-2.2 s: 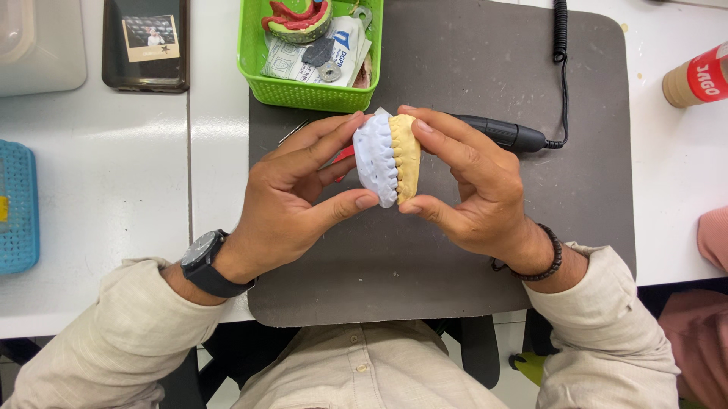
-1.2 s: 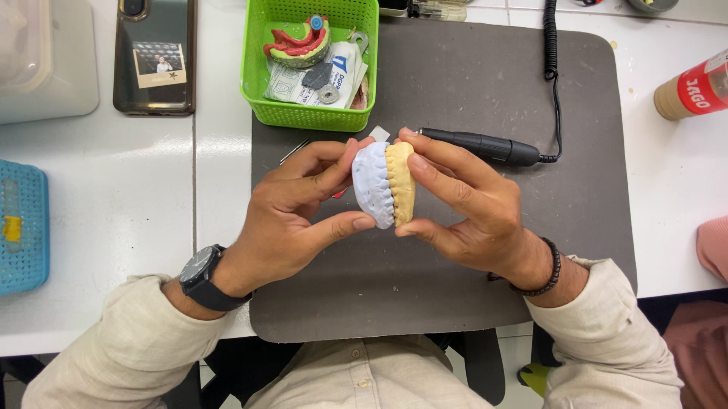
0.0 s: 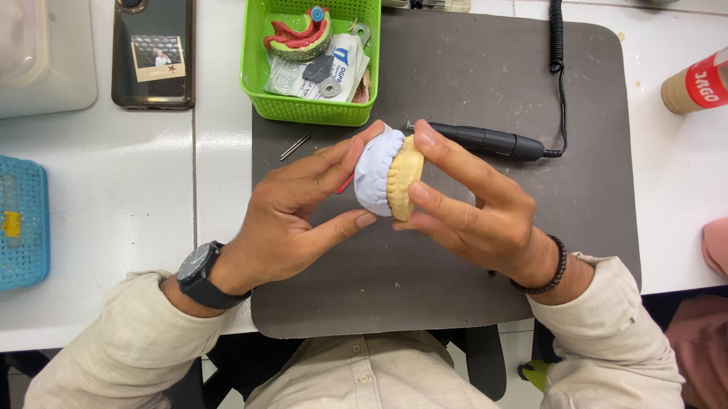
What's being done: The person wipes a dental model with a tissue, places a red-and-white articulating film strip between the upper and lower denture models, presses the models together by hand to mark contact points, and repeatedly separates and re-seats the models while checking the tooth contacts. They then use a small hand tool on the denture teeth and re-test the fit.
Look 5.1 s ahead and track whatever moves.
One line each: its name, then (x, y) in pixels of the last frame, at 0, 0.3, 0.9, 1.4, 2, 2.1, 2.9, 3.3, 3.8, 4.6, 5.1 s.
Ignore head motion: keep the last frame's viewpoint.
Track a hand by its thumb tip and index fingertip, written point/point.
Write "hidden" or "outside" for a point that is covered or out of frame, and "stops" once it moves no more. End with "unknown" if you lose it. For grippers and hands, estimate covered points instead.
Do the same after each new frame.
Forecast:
pale blue upper dental model: (374, 172) (376, 176) (389, 203) (391, 209) (383, 199) (382, 199) (396, 208) (396, 206) (395, 204) (344, 161) (338, 149)
yellow lower dental model: (404, 178) (404, 188) (421, 216) (423, 225) (408, 220) (407, 220) (430, 218) (431, 212) (430, 209) (433, 181) (418, 193)
left hand: (368, 229)/(370, 149) (351, 209)/(362, 161) (362, 245)/(379, 183) (360, 253)/(376, 201) (351, 226)/(378, 171) (352, 226)/(378, 172) (372, 257)/(383, 195) (376, 255)/(384, 192) (376, 253)/(382, 191) (343, 193)/(320, 130) (335, 173)/(319, 120)
right hand: (396, 228)/(408, 189) (402, 218)/(396, 221) (411, 238)/(414, 256) (413, 242)/(412, 265) (405, 241)/(396, 257) (403, 240)/(394, 256) (409, 237)/(424, 259) (410, 227)/(426, 251) (415, 226)/(427, 246) (405, 221)/(449, 143) (397, 236)/(440, 165)

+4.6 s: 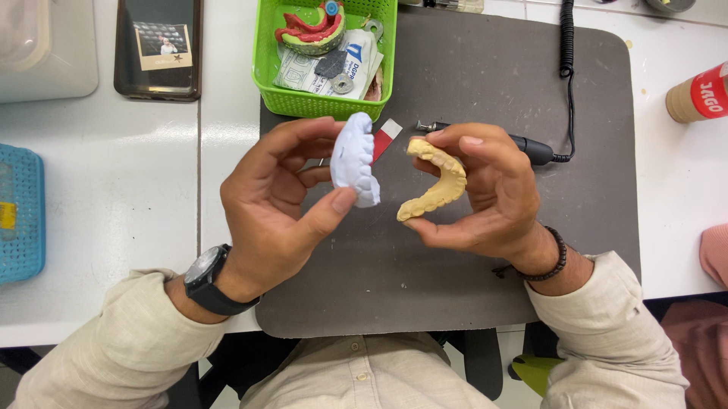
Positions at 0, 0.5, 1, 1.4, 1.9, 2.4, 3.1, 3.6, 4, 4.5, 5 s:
pale blue upper dental model: (354, 159) (347, 146) (355, 154) (363, 166) (373, 186) (378, 193) (380, 194) (376, 188) (379, 190) (377, 186) (374, 180)
yellow lower dental model: (441, 182) (426, 194) (426, 195) (426, 195) (425, 191) (411, 189) (409, 195) (407, 192) (408, 194) (406, 194) (401, 187)
left hand: (351, 191)/(330, 127) (344, 171)/(328, 116) (351, 183)/(334, 125) (360, 196)/(341, 143) (375, 217)/(358, 158) (382, 227)/(372, 168) (381, 227)/(376, 170) (380, 219)/(372, 165) (379, 222)/(372, 167) (381, 218)/(375, 162) (366, 206)/(369, 151)
right hand: (410, 221)/(462, 144) (401, 236)/(451, 166) (400, 239)/(447, 171) (397, 237)/(445, 173) (396, 232)/(449, 167) (383, 228)/(423, 175) (382, 230)/(415, 177) (380, 228)/(419, 181) (380, 226)/(414, 178) (382, 223)/(414, 179) (384, 227)/(427, 194)

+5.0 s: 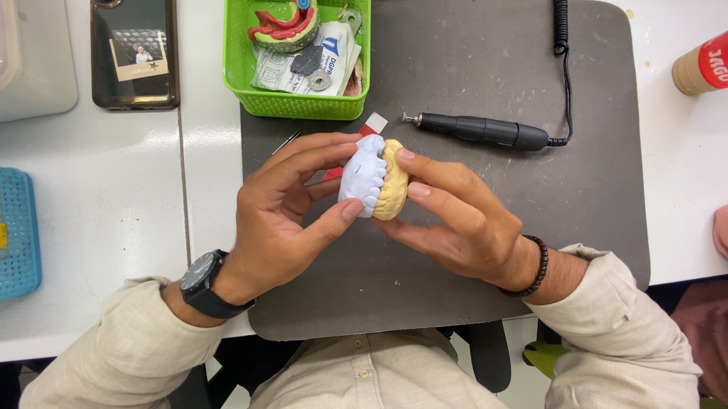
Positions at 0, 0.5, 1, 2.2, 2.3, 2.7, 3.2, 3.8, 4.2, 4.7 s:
pale blue upper dental model: (363, 176) (371, 201) (370, 200) (376, 202) (377, 202) (381, 200) (391, 223) (379, 191) (190, 57) (202, 48)
yellow lower dental model: (391, 182) (404, 213) (403, 213) (410, 212) (411, 212) (413, 213) (426, 235) (382, 225) (228, 80) (235, 63)
left hand: (356, 203)/(355, 147) (353, 238)/(358, 178) (354, 242)/(360, 181) (358, 243)/(366, 174) (358, 243)/(366, 174) (360, 249)/(369, 184) (370, 268)/(382, 213) (362, 229)/(364, 168) (244, 115)/(166, 46) (254, 81)/(178, 38)
right hand: (378, 222)/(415, 189) (413, 240)/(407, 239) (404, 244)/(406, 238) (421, 244)/(410, 240) (422, 243)/(410, 239) (414, 241)/(409, 242) (406, 237)/(414, 271) (378, 226)/(399, 211) (378, 180)/(375, 158) (307, 163)/(285, 141)

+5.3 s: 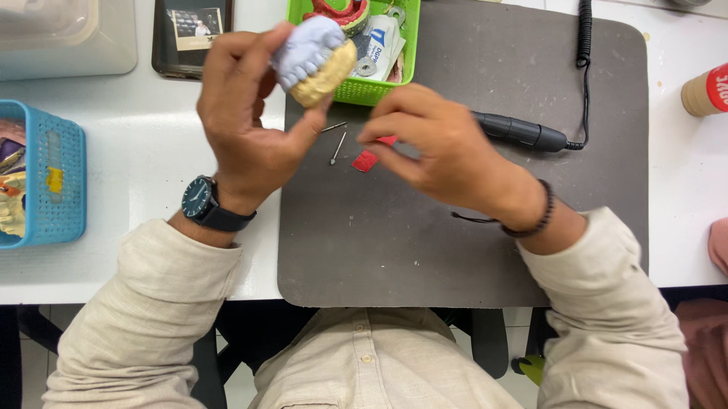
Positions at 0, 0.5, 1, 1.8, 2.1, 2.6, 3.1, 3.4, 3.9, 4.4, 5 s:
pale blue upper dental model: (305, 50) (413, 184) (411, 176) (403, 160) (401, 150) (408, 172) (407, 171) (401, 175) (405, 180) stops
yellow lower dental model: (325, 75) (416, 215) (420, 208) (406, 190) (406, 180) (409, 198) (408, 197) (409, 202) (407, 208) stops
thin metal dental bur: hidden (464, 204) (453, 200) (433, 188) hidden hidden hidden hidden hidden hidden hidden
left hand: (327, 95)/(289, 31) (398, 227)/(399, 195) (395, 215)/(421, 199) (386, 202)/(418, 174) (377, 190)/(405, 158) (391, 211)/(393, 141) (391, 209)/(407, 149) (383, 213)/(429, 169) (388, 220)/(424, 157) (389, 230)/(431, 184) (389, 225)/(428, 181)
right hand: (378, 151)/(374, 138) (471, 212)/(497, 201) (457, 216)/(481, 206) (437, 203)/(456, 194) (492, 152)/(508, 131) (401, 219)/(433, 151) (397, 218)/(431, 159) (393, 218)/(429, 166) (393, 226)/(428, 169) stops

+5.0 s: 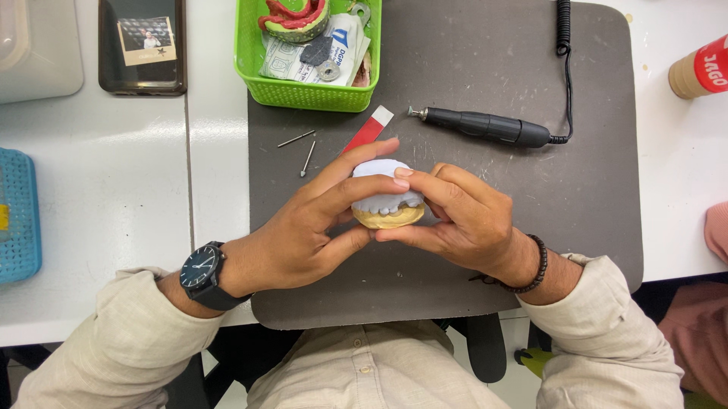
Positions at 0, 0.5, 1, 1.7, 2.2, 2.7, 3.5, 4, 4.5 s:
pale blue upper dental model: (384, 186) (387, 182) (385, 179) (376, 175) (359, 149) (348, 139) (358, 151) (364, 155) (363, 155)
yellow lower dental model: (388, 216) (394, 211) (390, 208) (384, 207) (372, 191) (364, 180) (374, 186) (378, 189) (379, 189)
thin metal dental bur: hidden hidden hidden hidden hidden (437, 171) (401, 192) (390, 194) (392, 195)
left hand: (372, 232)/(406, 186) (379, 233)/(407, 180) (380, 224)/(402, 179) (379, 228)/(402, 189) (370, 214)/(385, 162) (363, 198)/(373, 147) (372, 207)/(387, 164) (376, 211)/(393, 175) (377, 210)/(394, 176)
right hand: (382, 235)/(405, 173) (387, 239)/(407, 164) (386, 240)/(405, 159) (387, 220)/(396, 158) (443, 187)/(415, 141) (458, 163)/(458, 142) (413, 204)/(424, 190) (400, 209)/(408, 194) (404, 209)/(418, 198)

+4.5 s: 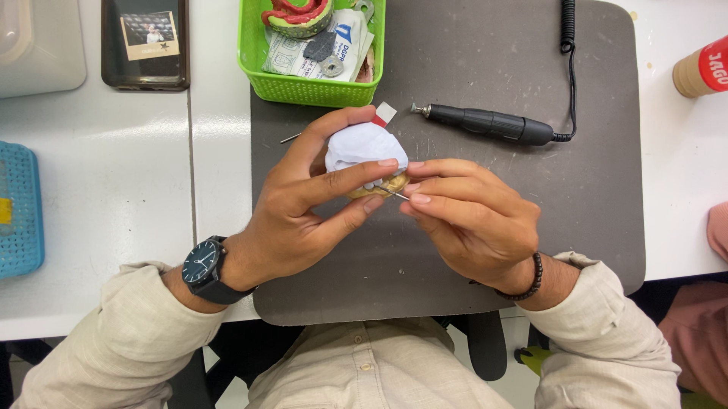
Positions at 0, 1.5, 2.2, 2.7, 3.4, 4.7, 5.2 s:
pale blue upper dental model: (365, 152) (368, 153) (366, 154) (367, 154) (351, 138) (370, 152) (371, 155)
thin metal dental bur: (394, 192) (405, 200) (399, 196) (403, 199) (428, 186) hidden hidden
left hand: (378, 207)/(396, 173) (384, 221)/(392, 167) (385, 222)/(388, 173) (385, 224)/(390, 176) (372, 203)/(372, 149) (383, 212)/(396, 171) (383, 218)/(398, 169)
right hand: (406, 207)/(420, 196) (415, 209)/(441, 202) (414, 205)/(439, 202) (415, 208)/(440, 201) (438, 172)/(457, 149) (420, 181)/(399, 167) (422, 181)/(400, 165)

